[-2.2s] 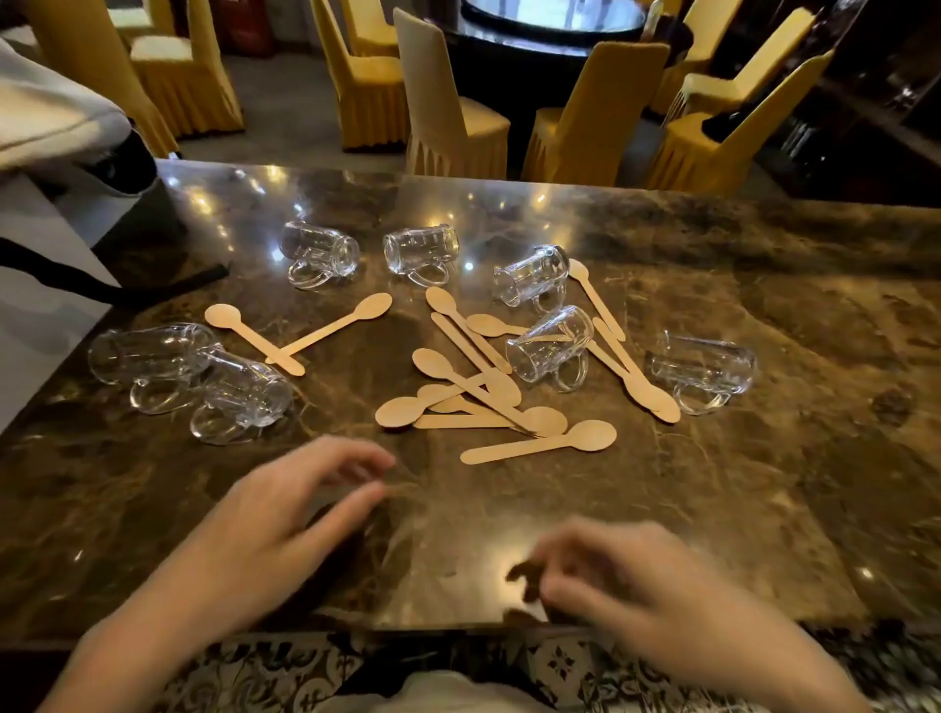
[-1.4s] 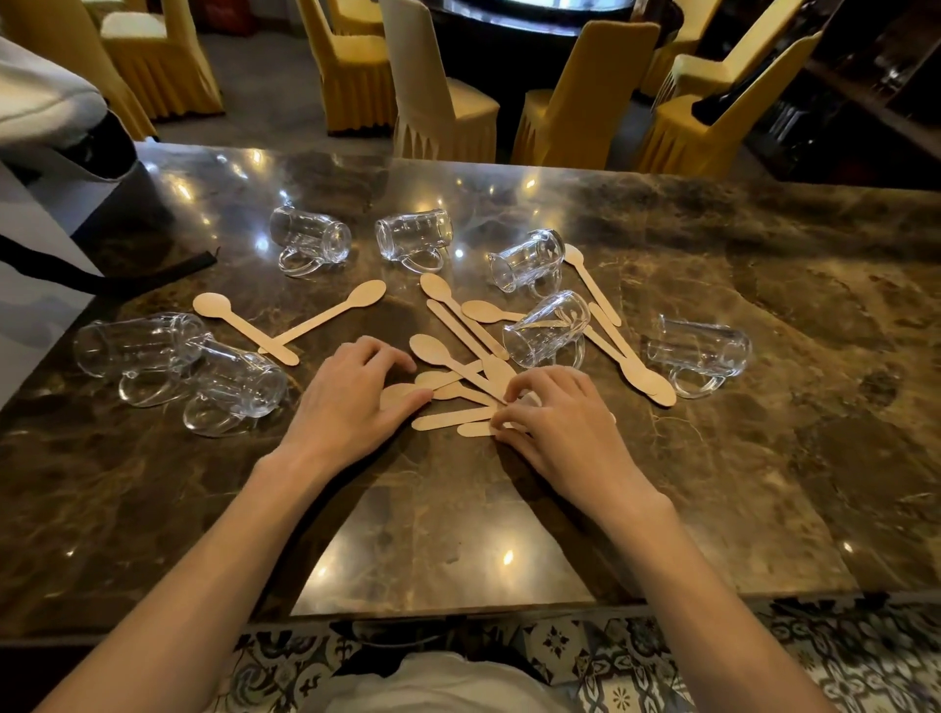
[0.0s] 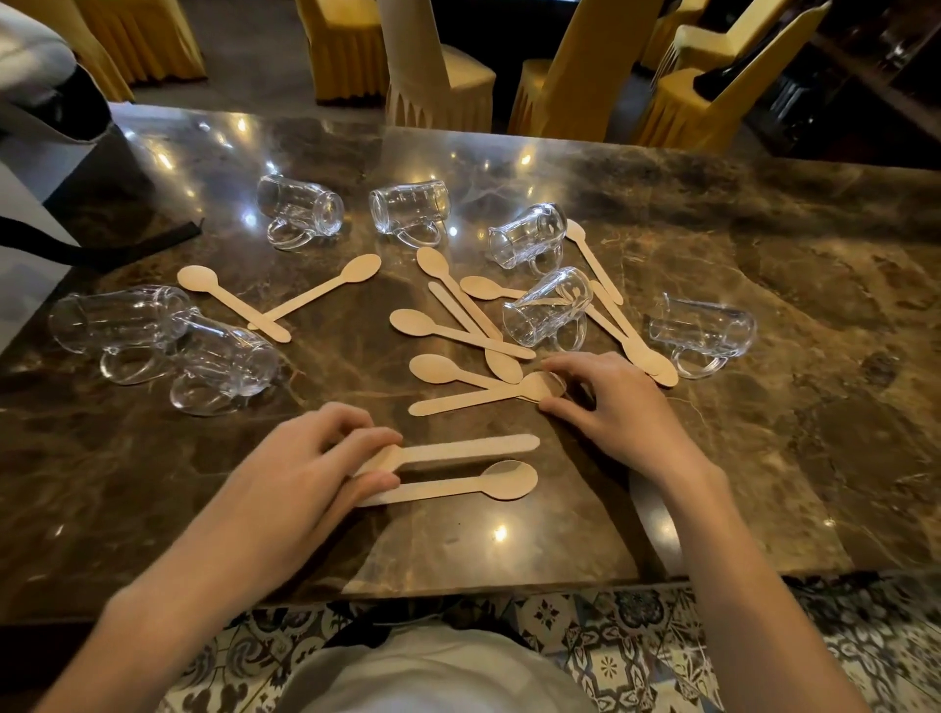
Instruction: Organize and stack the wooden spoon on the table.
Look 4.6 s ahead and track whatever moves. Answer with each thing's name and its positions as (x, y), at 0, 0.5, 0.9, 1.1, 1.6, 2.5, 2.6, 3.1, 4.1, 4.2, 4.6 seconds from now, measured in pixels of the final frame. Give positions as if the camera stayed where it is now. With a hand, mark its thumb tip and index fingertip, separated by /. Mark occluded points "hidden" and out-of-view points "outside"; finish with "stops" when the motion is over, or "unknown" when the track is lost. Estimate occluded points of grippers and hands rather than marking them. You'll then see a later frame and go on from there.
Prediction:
wooden spoon: (445, 451) (442, 475) stops
wooden spoon: (487, 397) (489, 398) (475, 438) (435, 497) (434, 512) (421, 517) (421, 517) (421, 517) (421, 517) (421, 517) hidden
wooden spoon: (478, 379) (478, 379) (478, 379) (478, 379) (498, 380) (478, 415) (472, 442) (467, 506) (475, 530) stops
wooden spoon: (460, 335) (460, 335) (460, 335) (460, 335) (460, 335) (460, 335) (460, 327) (441, 327) (431, 477) (427, 493) (437, 506)
left hand: (394, 479)/(396, 442) (396, 500)/(394, 462) (378, 453)/(388, 421) (391, 374)/(406, 351) (465, 375)/(470, 355) (437, 422)/(441, 410) (430, 447)/(434, 435) (423, 511)/(428, 496) (310, 320)/(308, 302) (308, 300)/(299, 282) (325, 285)/(314, 284)
right hand: (539, 401)/(535, 360) (547, 404)/(534, 371) (540, 469)/(527, 424) (501, 511)/(492, 478) (500, 525)/(498, 497) (488, 339)/(487, 315) (470, 337)/(467, 314) (461, 326)/(450, 319) (442, 513)/(427, 493) (440, 527)/(425, 508) (440, 532)/(429, 514)

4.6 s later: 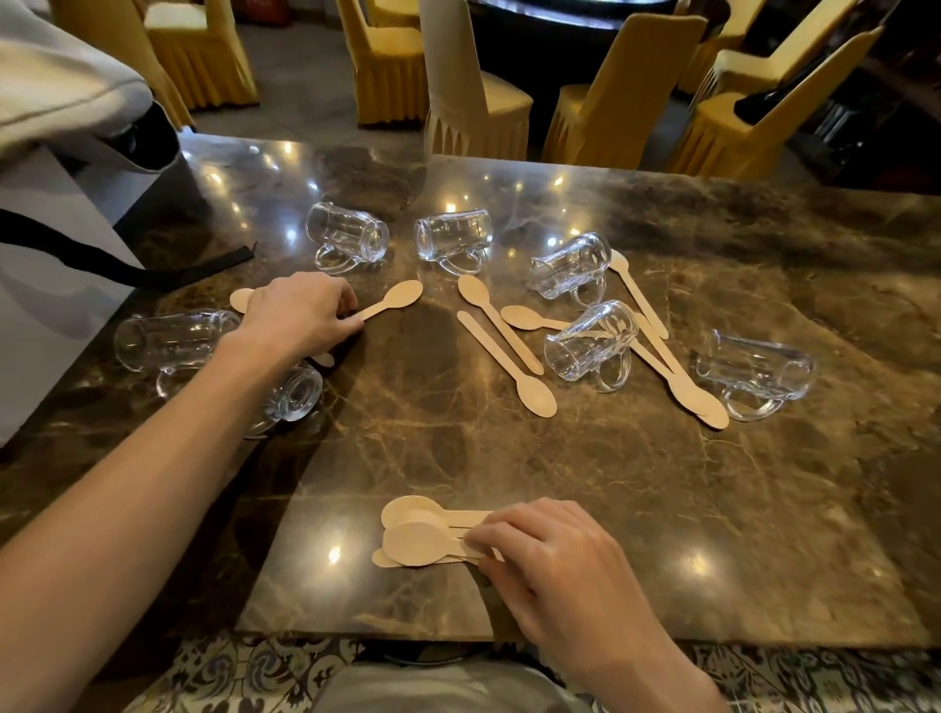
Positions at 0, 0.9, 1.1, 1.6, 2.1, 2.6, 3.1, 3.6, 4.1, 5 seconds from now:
wooden spoon: (368, 312) (416, 259) (442, 300) (489, 522) (480, 525) hidden hidden hidden hidden hidden
wooden spoon: (506, 363) (505, 358) (506, 359) (492, 368) (494, 427) (466, 521) (460, 531) stops
wooden spoon: (250, 306) (250, 306) (250, 306) (250, 306) (250, 306) (250, 306) (301, 342) (343, 297) (444, 445) (491, 515)
wooden spoon: (498, 323) (498, 323) (498, 323) (498, 323) (498, 323) (498, 323) (498, 323) (498, 323) (491, 321) (464, 352)
left hand: (369, 312)/(358, 310) (403, 277)/(399, 261) (423, 326)/(421, 312) (471, 547)/(478, 525) (434, 474)/(438, 463) (296, 326)/(321, 316) (296, 347)/(316, 340) (334, 304)/(356, 290) (433, 455)/(460, 437) (484, 531)/(501, 495)
right hand: (478, 574)/(467, 555) (514, 388)/(529, 368) (520, 381)/(531, 364) (515, 392)/(518, 368) (541, 476)/(536, 440) (519, 566)/(512, 527) (512, 560)/(507, 521) (491, 368)/(503, 342) (501, 351)/(504, 349) (492, 366)/(496, 346)

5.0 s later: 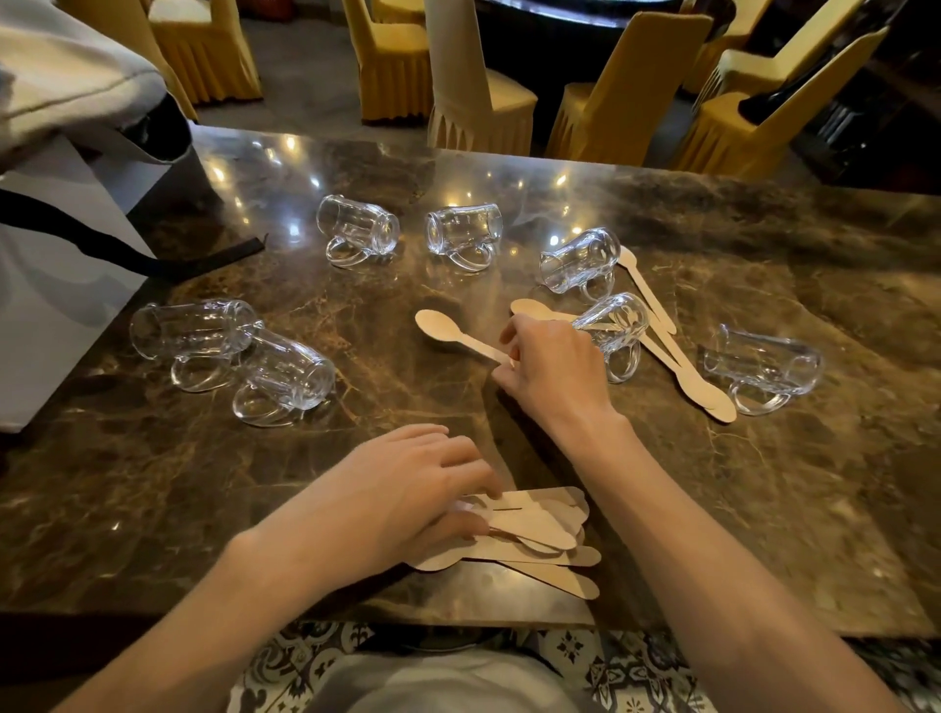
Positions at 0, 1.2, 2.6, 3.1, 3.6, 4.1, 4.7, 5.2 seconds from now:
wooden spoon: (475, 344) (483, 514) (483, 515) (483, 515) (483, 515) (483, 515) hidden hidden
wooden spoon: (679, 372) (679, 372) (695, 361) (503, 462) (478, 495) (488, 481) hidden hidden
wooden spoon: (563, 316) (570, 318) (542, 325) (539, 322) (513, 312) (499, 412) (484, 467) (485, 468)
wooden spoon: (684, 360) (684, 360) (684, 360) (684, 360) (684, 360) (684, 360) (683, 367) (683, 379)
left hand: (499, 517)/(514, 483) (545, 321)/(555, 291) (530, 318)/(526, 307) (522, 314)/(513, 309) (492, 315)/(488, 307) (479, 426)/(484, 414) (473, 471)/(474, 462) (478, 468)/(478, 456)
right hand: (503, 357)/(507, 338) (521, 528)/(504, 509) (693, 374)/(713, 349) (554, 503)/(538, 454) (522, 529)/(508, 481) (601, 439)/(598, 412) (667, 399)/(681, 378) (689, 412)/(695, 388)

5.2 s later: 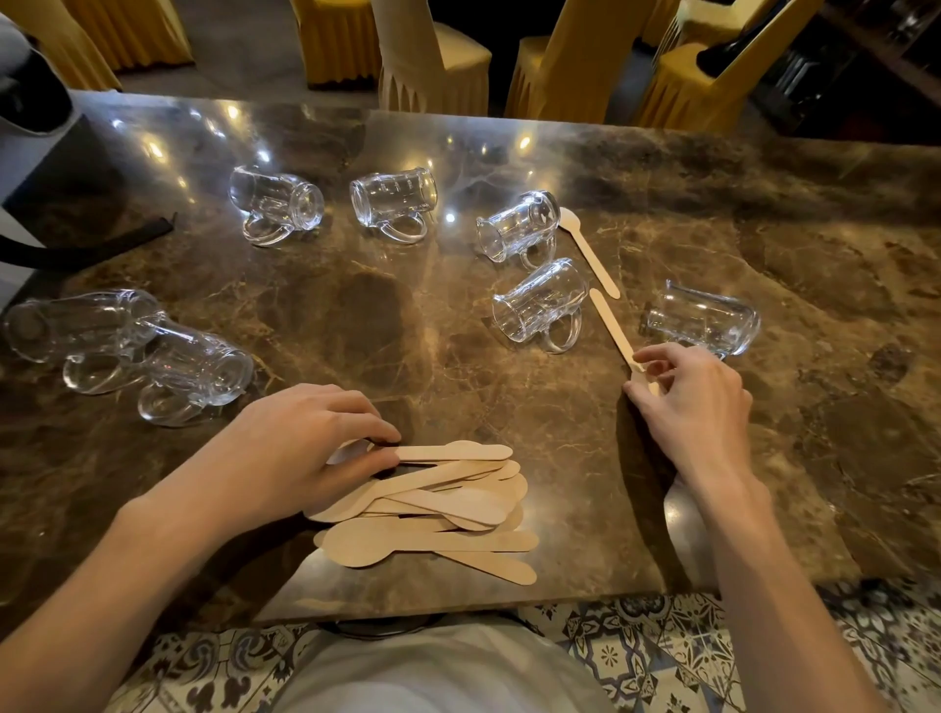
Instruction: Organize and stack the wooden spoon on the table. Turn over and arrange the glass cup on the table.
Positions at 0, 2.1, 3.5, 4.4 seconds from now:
wooden spoon: (625, 345) (378, 471) stops
wooden spoon: (588, 253) (586, 239) (366, 506) (376, 490)
left hand: (399, 456)/(408, 442) (256, 470)/(259, 413) (260, 457)/(265, 406) (184, 439)/(170, 406)
right hand: (629, 378)/(635, 354) (583, 243)/(598, 246) (381, 510)/(380, 496) (549, 356)/(553, 340)

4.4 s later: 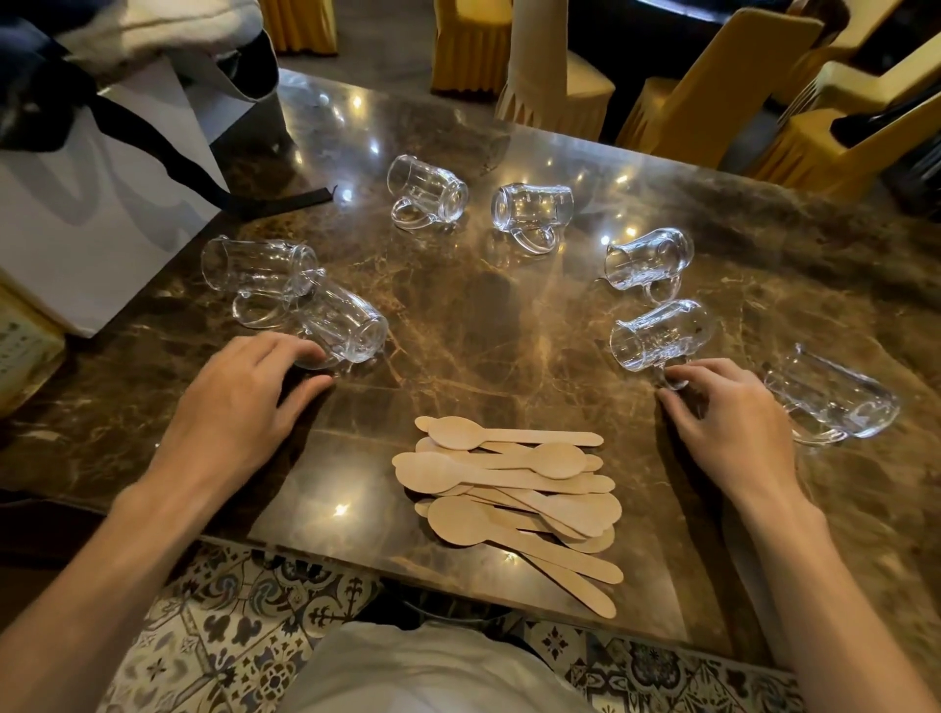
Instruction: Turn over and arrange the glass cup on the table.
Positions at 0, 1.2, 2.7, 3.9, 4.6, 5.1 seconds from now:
small glass cup with handle: (341, 319) (380, 316) (465, 252) (465, 259) stops
small glass cup with handle: (662, 335) (644, 339) (532, 267) (524, 270) stops
left hand: (323, 385)/(316, 354) (363, 363)/(367, 356) (463, 269)/(472, 264) (348, 310)/(346, 280) unknown
right hand: (661, 391)/(666, 377) (667, 360)/(663, 366) (499, 300)/(509, 294) (686, 318)/(686, 315) (817, 418)/(819, 432) (813, 413)/(811, 416)

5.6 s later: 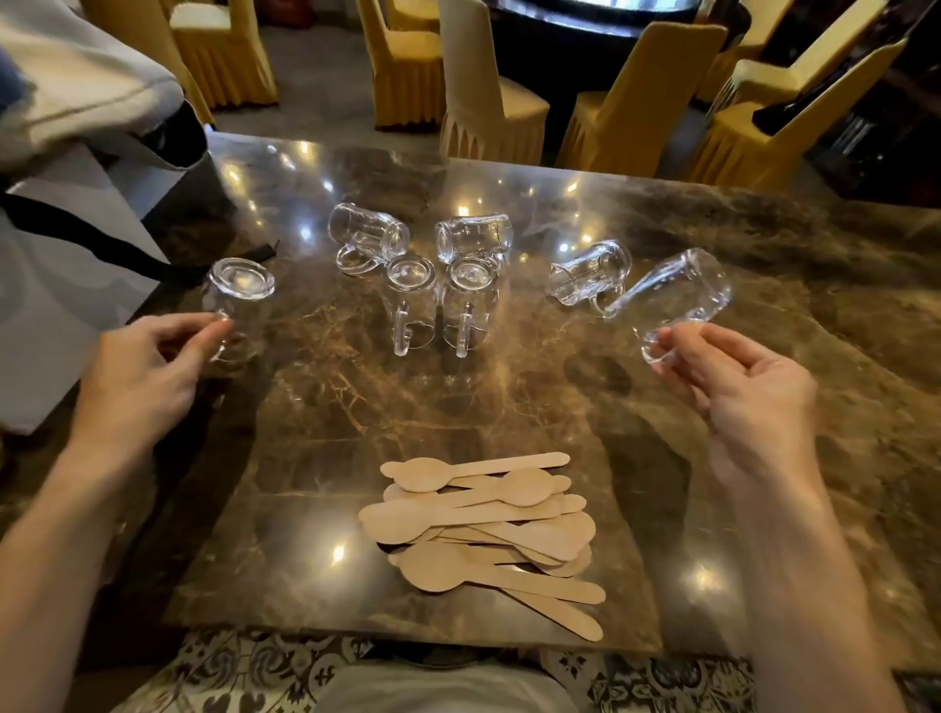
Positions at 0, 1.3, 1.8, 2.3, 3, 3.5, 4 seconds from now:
small glass cup with handle: (237, 306) (341, 280) (352, 285) stops
small glass cup with handle: (673, 297) (531, 293) stops
left hand: (222, 321)/(224, 314) (334, 292)/(338, 282) (350, 303)/(352, 296) (343, 305)/(354, 300) (374, 244)/(404, 191) (362, 256)/(406, 217) (360, 248)/(402, 205)
right hand: (673, 326)/(671, 325) (520, 313)/(527, 311) (511, 312)/(516, 314) (532, 295)/(541, 305) (460, 246)/(444, 204) (477, 256)/(450, 216) (477, 245)/(466, 208)

